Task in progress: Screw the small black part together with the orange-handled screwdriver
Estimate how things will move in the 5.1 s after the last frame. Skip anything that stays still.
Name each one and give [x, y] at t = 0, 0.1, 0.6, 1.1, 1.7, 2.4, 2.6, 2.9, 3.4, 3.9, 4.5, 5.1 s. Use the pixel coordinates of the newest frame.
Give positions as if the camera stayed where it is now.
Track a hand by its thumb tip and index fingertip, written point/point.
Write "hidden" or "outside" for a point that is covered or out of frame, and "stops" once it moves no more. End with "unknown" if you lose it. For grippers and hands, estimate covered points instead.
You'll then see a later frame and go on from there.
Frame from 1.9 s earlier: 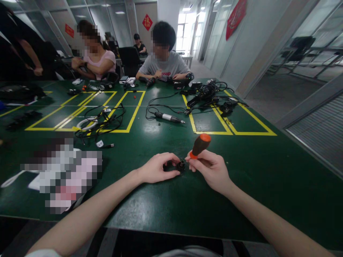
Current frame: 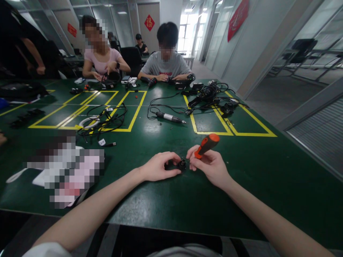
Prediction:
orange-handled screwdriver: [203, 148] [201, 150] [202, 152] [201, 151] [202, 155] [206, 150] [205, 150] [200, 149] [200, 153] [201, 147] [203, 145] [204, 149]
right hand: [199, 160]/[202, 163] [197, 163]/[202, 165] [201, 163]/[199, 162] [197, 163]/[202, 166] [199, 164]/[200, 165] [200, 161]/[199, 162] [198, 161]/[198, 163] [199, 160]/[201, 162] [200, 162]/[199, 164] [201, 158]/[202, 159] [203, 155]/[203, 157] [203, 158]/[202, 156]

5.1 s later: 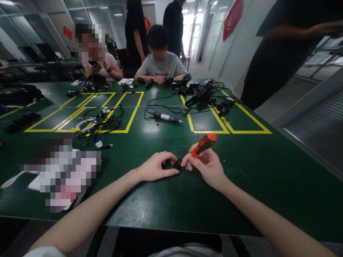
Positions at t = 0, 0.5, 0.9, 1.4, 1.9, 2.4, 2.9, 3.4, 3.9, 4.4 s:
orange-handled screwdriver: [200, 148] [193, 149] [192, 147] [194, 152] [197, 147] [197, 145] [193, 143] [195, 146] [201, 152] [198, 149]
right hand: [199, 157]/[199, 155] [197, 160]/[194, 159] [198, 159]/[194, 163] [195, 163]/[196, 164] [198, 157]/[199, 156] [201, 155]/[197, 154] [200, 158]/[197, 155] [196, 158]/[198, 161] [196, 162]/[199, 158] [200, 159]/[198, 158]

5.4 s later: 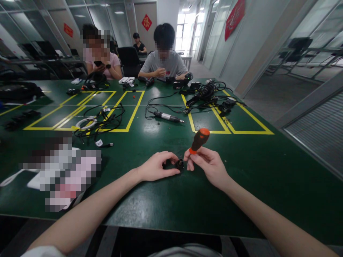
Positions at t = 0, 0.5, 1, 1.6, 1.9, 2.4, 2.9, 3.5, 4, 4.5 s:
orange-handled screwdriver: [196, 145] [202, 153] [196, 143] [195, 149] [199, 149] [201, 150] [194, 144] [196, 147] [197, 148] [200, 150]
right hand: [201, 156]/[197, 158] [196, 163]/[202, 164] [201, 155]/[197, 157] [199, 159]/[196, 164] [197, 160]/[199, 161] [198, 160]/[198, 159] [200, 157]/[196, 160] [200, 157]/[196, 161] [199, 157]/[199, 162] [198, 160]/[199, 161]

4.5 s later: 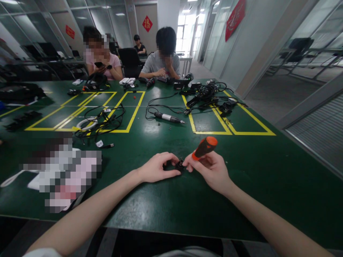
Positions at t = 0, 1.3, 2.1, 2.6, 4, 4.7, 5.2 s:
orange-handled screwdriver: [200, 151] [199, 151] [200, 154] [196, 143] [200, 152] [198, 153] [201, 148]
right hand: [199, 162]/[200, 163] [200, 162]/[201, 157] [196, 165]/[200, 164] [202, 158]/[198, 156] [198, 163]/[199, 163] [197, 163]/[198, 166] [201, 160]/[199, 158]

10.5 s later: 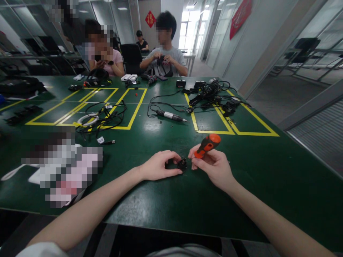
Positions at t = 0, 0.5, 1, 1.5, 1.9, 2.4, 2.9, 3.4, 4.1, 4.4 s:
right hand: [202, 160]/[203, 160] [203, 158]/[204, 161] [204, 156]/[203, 159] [204, 158]/[203, 157] [205, 156]/[202, 154] [206, 154]/[201, 155] [205, 155]/[200, 160] stops

